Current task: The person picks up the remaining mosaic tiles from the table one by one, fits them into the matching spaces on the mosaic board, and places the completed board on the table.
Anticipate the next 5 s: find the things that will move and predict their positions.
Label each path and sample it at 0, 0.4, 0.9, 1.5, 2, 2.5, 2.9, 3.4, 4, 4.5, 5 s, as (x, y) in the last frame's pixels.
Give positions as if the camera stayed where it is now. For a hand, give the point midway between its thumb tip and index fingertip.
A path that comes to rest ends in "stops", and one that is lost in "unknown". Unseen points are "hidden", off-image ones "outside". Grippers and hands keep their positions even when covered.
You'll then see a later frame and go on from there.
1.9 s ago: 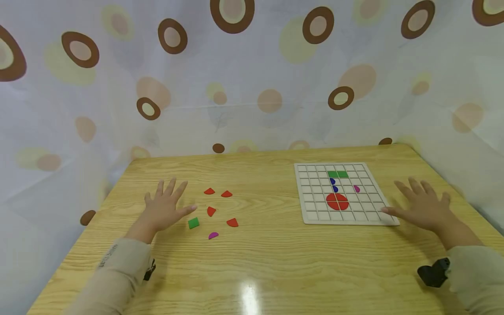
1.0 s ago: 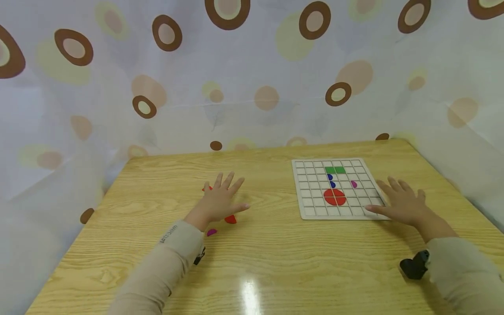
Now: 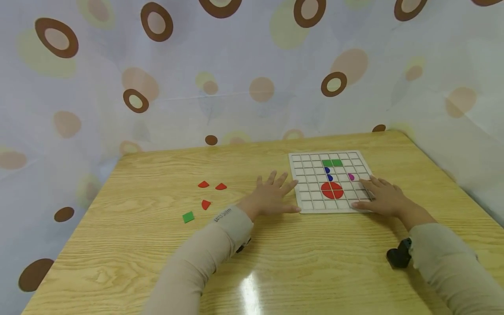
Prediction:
white grid mosaic board: (337, 181) (337, 181) (338, 181) (338, 181) (334, 182) (329, 183) (323, 183) (314, 185) (305, 186) (295, 188) (285, 190)
left hand: (303, 192) (316, 193) (323, 196) unknown
right hand: (358, 191) (357, 193) (356, 194) (356, 194) (353, 195) (348, 196) (345, 196) (337, 198) (328, 200) unknown

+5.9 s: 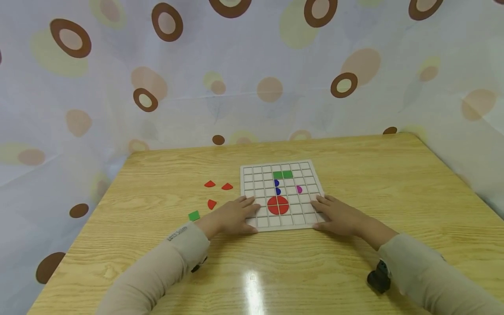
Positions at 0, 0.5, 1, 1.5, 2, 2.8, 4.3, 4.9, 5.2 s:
left hand: (265, 215) (251, 214) (234, 214) (220, 208) (215, 203) (217, 201) (219, 203) stops

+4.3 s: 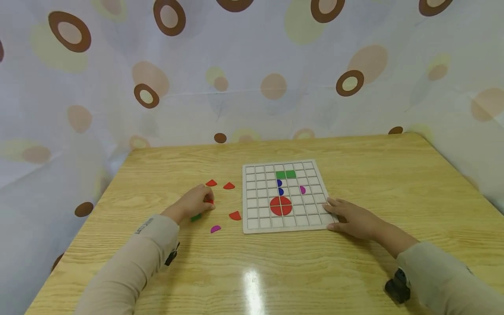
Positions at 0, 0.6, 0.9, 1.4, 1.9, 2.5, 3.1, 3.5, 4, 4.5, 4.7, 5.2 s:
red quarter-circle tile: (212, 203) (210, 206) (210, 207) (217, 209) (234, 210) (257, 209) (273, 207) (287, 205) (303, 206) (309, 209) stops
left hand: (221, 203) (220, 204) (222, 206) (230, 204) (247, 205) (266, 202) (282, 202) (294, 200) (310, 199) (316, 203) stops

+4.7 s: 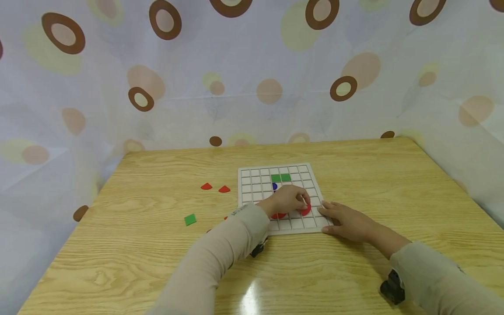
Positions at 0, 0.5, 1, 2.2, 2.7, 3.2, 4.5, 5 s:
left hand: (312, 204) (312, 207) (312, 208) (312, 208) (310, 210) (311, 210) (280, 197) (260, 193)

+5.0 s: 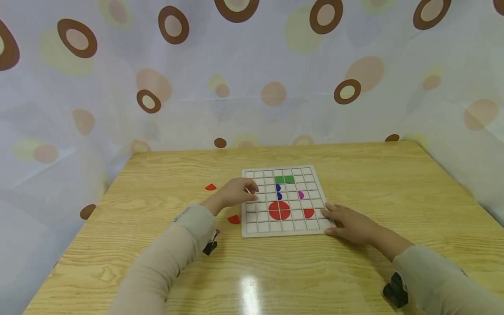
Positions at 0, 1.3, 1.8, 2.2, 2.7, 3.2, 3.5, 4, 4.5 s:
red quarter-circle tile: (234, 220) (234, 220) (236, 220) (237, 219) (237, 218) (237, 218) (235, 216) (244, 212) (255, 210)
left hand: (263, 194) (243, 211) (243, 216) (243, 216) (243, 216) (244, 215) (242, 213) (250, 208) (263, 207)

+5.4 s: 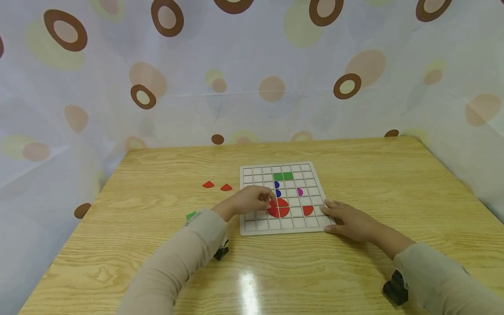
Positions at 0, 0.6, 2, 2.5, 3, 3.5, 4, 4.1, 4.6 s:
red quarter-circle tile: (272, 206) (285, 205) (299, 211) stops
left hand: (278, 203) (292, 203) (304, 205) (305, 208) stops

